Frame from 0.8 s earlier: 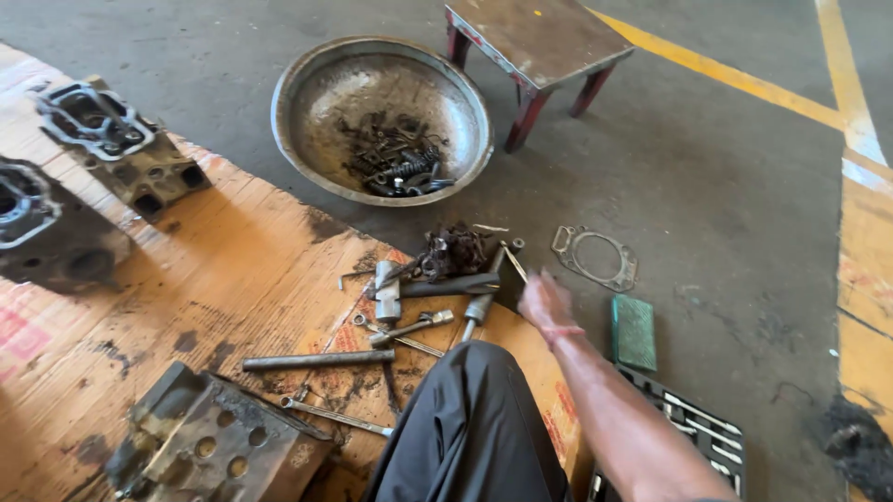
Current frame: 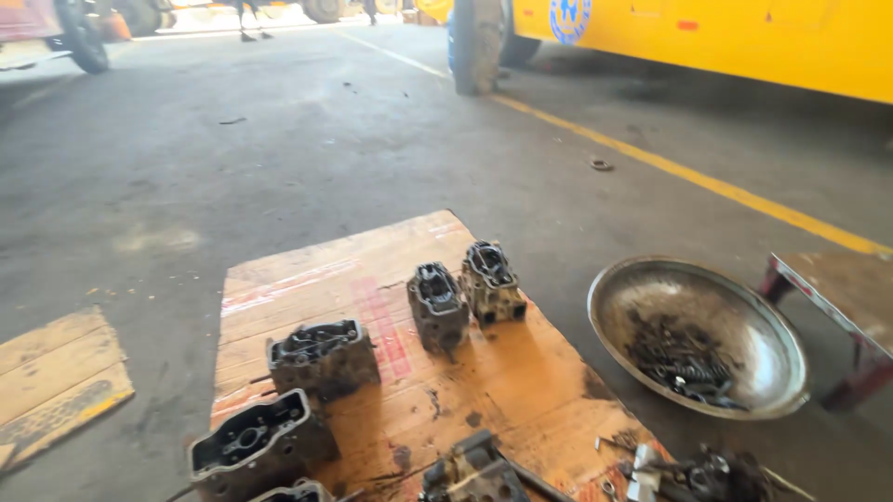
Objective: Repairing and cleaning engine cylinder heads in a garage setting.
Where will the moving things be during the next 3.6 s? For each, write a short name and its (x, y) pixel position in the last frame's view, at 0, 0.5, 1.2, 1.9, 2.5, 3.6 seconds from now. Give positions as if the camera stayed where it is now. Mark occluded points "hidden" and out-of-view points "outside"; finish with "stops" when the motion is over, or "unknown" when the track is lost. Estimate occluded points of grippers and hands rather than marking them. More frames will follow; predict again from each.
metal hammer with dark handle: (652, 478) (671, 481) (665, 425) (470, 400) (645, 443) outside
long steel socket: hidden (422, 476) (412, 458) (433, 466) (406, 464) (395, 457)
dark greasy rag: (726, 478) (731, 475) (659, 477) (467, 477) (494, 492) (880, 441)

